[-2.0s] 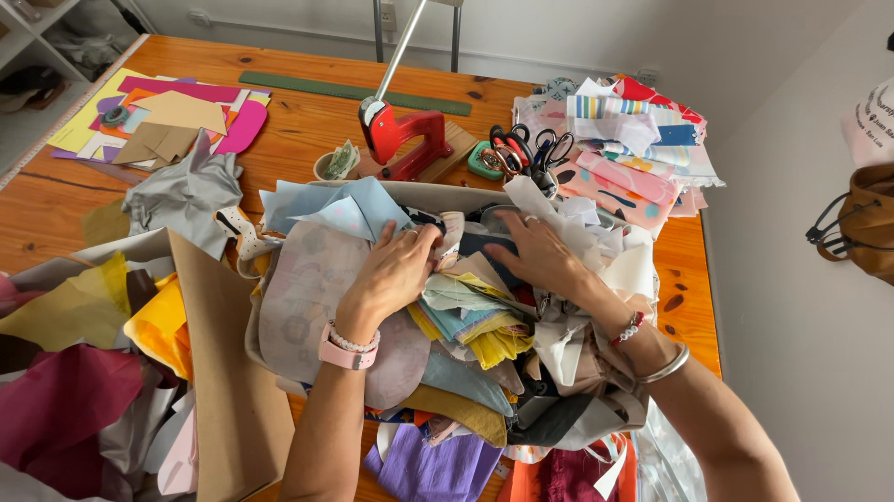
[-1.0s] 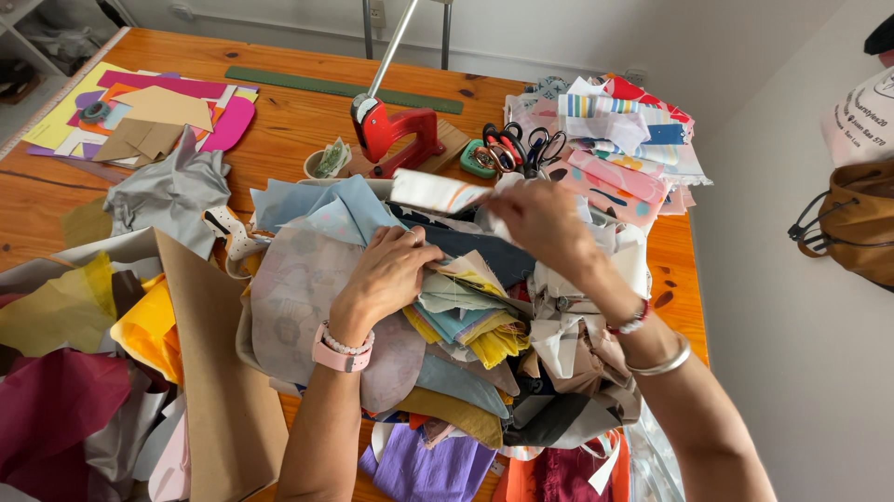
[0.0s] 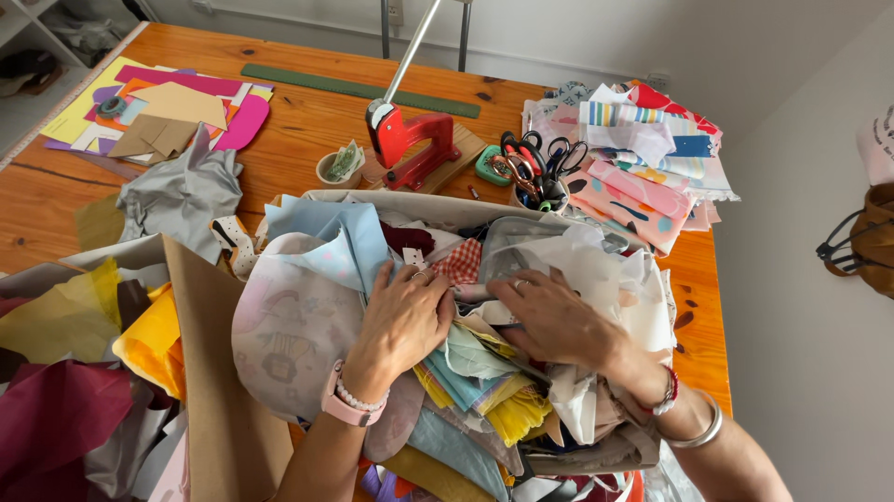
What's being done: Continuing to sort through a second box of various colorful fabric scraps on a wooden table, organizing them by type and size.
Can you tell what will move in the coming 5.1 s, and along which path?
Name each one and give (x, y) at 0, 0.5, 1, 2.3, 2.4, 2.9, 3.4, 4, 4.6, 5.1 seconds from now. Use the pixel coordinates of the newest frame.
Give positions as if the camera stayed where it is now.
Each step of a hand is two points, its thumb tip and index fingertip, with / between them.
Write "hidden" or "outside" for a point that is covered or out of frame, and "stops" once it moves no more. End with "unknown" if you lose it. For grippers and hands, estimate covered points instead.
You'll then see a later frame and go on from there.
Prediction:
burgundy fabric scrap: (408, 240) (408, 240) (408, 240) outside outside outside outside stops
bunch of assorted fabric scraps: (472, 374) (473, 371) (476, 370) (469, 329) (474, 332) (475, 325) (468, 322) (476, 366) (460, 361) (470, 363)
left hand: (453, 294)/(445, 296) (447, 301)/(442, 296) (441, 298)/(424, 292) (448, 279)/(433, 279) (449, 279)/(431, 273) (448, 276)/(428, 274) (447, 278)/(426, 275) (442, 298)/(428, 302) (414, 280)/(406, 245) (400, 280)/(393, 280)
right hand: (501, 334)/(492, 293) (444, 237)/(446, 227) (416, 248)/(433, 227) outside outside outside outside (481, 294)/(480, 276) (424, 274)/(412, 263) (438, 230)/(448, 234)

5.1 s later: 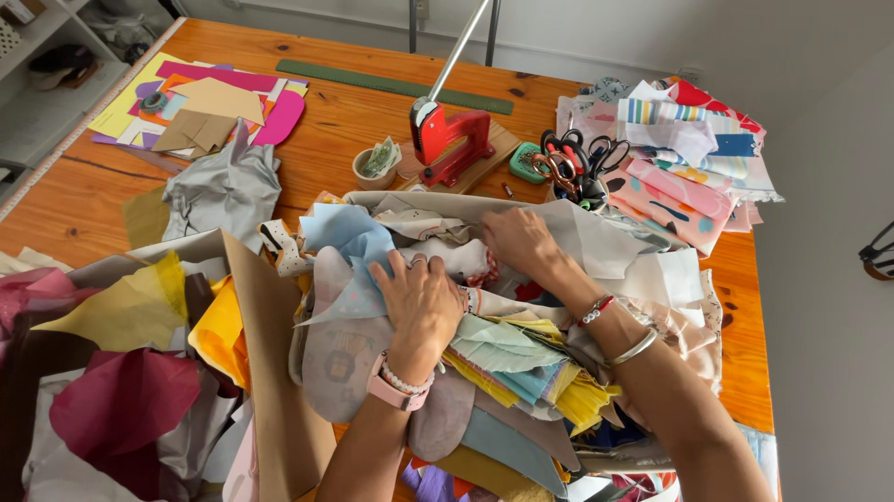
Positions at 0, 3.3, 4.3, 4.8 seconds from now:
long cream ribbon: (419, 220) (681, 446) outside outside
left hand: (444, 280)/(435, 279) outside/(550, 312) unknown

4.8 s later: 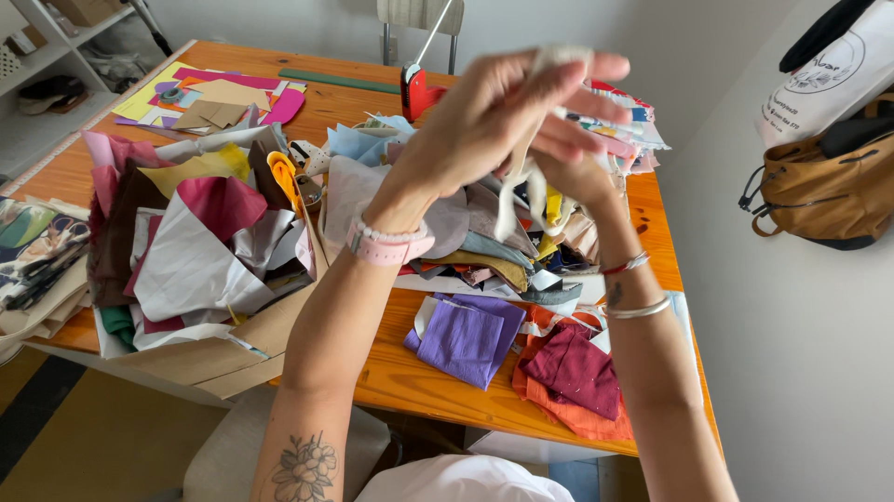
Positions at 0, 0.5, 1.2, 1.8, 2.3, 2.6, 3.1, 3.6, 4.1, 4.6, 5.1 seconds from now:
long cream ribbon: (531, 132) (605, 184) (596, 472) outside outside outside outside outside (553, 465) (570, 369) (601, 206)
left hand: (581, 76)/(624, 75) (531, 166)/(537, 188) (583, 440)/(617, 460) outside outside outside outside outside (574, 457)/(527, 483) (584, 348)/(543, 389) (575, 271)/(557, 232)
right hand: (527, 123)/(516, 148) (666, 272)/(630, 222) (636, 397)/(640, 353) outside outside outside outside outside (581, 452)/(600, 390) (566, 368)/(564, 350) (604, 185)/(611, 179)

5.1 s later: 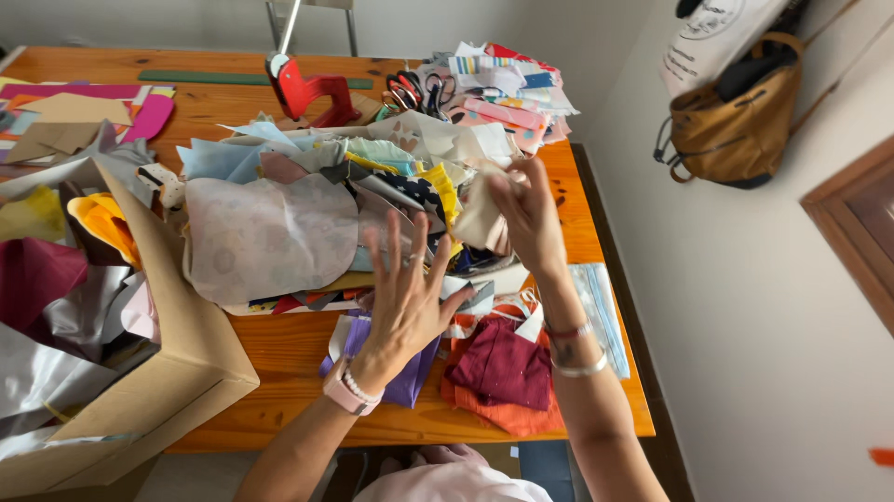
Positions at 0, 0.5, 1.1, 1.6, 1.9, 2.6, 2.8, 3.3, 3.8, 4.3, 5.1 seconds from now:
long cream ribbon: (482, 209) (353, 164) (353, 164) (353, 164) hidden hidden hidden hidden hidden hidden hidden
peach pleated ruffle strip: (496, 215) (496, 215) (496, 215) (467, 227) (417, 205) (367, 319) stops
bunch of assorted fabric scraps: (391, 202) (391, 202) (391, 202) (381, 171) (369, 173) (341, 183) (341, 177) (334, 180) (334, 185) (336, 181) (326, 182)
left hand: (474, 279)/(448, 239) (431, 285)/(424, 243) (466, 233)/(483, 181) (445, 194)/(445, 181) (386, 174)/(394, 148) (445, 209)/(435, 199) (433, 209)/(426, 204) (435, 188)/(426, 193) (457, 218)/(445, 224) (423, 205)/(447, 155) (393, 182)/(406, 177)
right hand: (486, 183)/(496, 173) (459, 173)/(454, 157) (463, 279)/(465, 276) (535, 226)/(528, 211) (407, 231)/(402, 213) (477, 202)/(495, 160) (484, 196)/(505, 158) (469, 210)/(483, 210) (435, 230)/(426, 236) (476, 192)/(495, 154) (470, 211)/(486, 189)

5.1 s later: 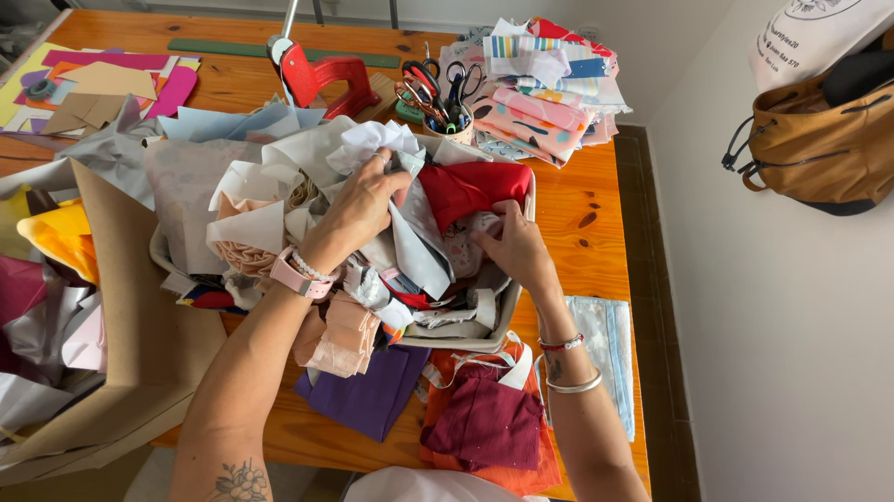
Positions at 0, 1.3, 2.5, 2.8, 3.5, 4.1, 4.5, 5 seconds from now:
bright red fabric piece: (472, 188) (436, 175) (397, 145) (389, 142) (398, 143) (395, 144) (384, 133) (380, 139)
navy fabric piece: hidden hidden (467, 245) (467, 245) (467, 245) (467, 245) (437, 248) (498, 227)
bunch of assorted fabric scraps: (314, 195) (296, 199) (261, 199) stops
left hand: (382, 204)/(394, 202) (430, 210)/(436, 194) (360, 213)/(356, 213) (350, 222)/(345, 221) (358, 224)/(351, 223) (359, 227)/(352, 222) (358, 224)/(352, 220) (366, 231)/(353, 231)
right hand: (473, 236)/(496, 211) (477, 235)/(474, 226) (486, 251)/(491, 240) (456, 236)/(471, 215) (482, 225)/(481, 204) (432, 214)/(444, 209) (444, 202)/(449, 190) (698, 67)/(694, 81)

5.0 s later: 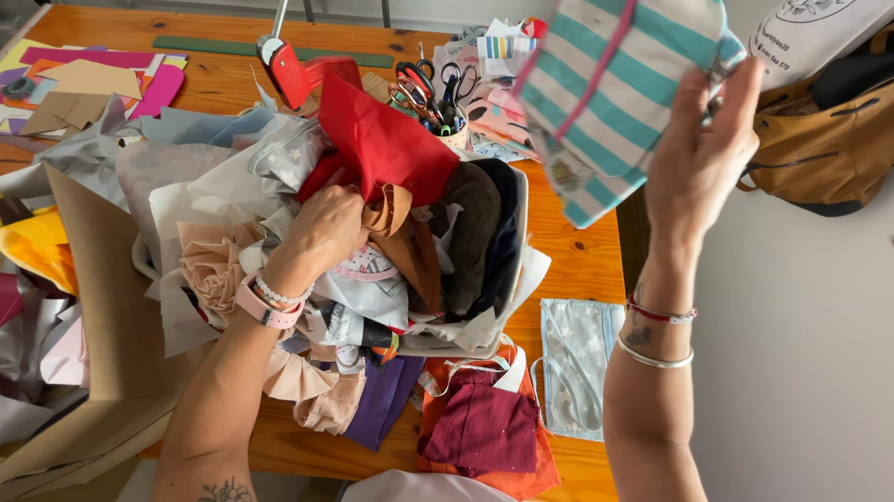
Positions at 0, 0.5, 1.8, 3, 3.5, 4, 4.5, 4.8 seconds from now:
teal and white striped pouch: (622, 98) (602, 226) (539, 385) (539, 385) (539, 385) (539, 385) hidden hidden
cream pouch with clear plastic front: hidden hidden hidden (431, 207) (553, 194) (697, 375) (562, 373) (561, 377)
navy fabric piece: (500, 230) (500, 230) (421, 232) (381, 204) (402, 195) (387, 183) (381, 186) (371, 181)
bunch of assorted fabric scraps: (251, 202) (256, 198) (278, 188) (267, 201) (280, 203) (266, 188) (259, 183) (246, 178)
left hand: (361, 234)/(348, 234) (364, 228)/(354, 229) (454, 230)/(435, 220) (423, 271)/(418, 241) (416, 228)/(428, 195) (420, 264)/(415, 228) (413, 262)/(407, 235) (403, 257)/(397, 226)
right hand: (700, 73)/(695, 86) (659, 179)/(663, 182) (445, 262)/(437, 256) (425, 49)/(434, 73) (614, 80)/(608, 66) (824, 312)/(810, 303) (604, 299)/(604, 294) (507, 313)/(495, 280)

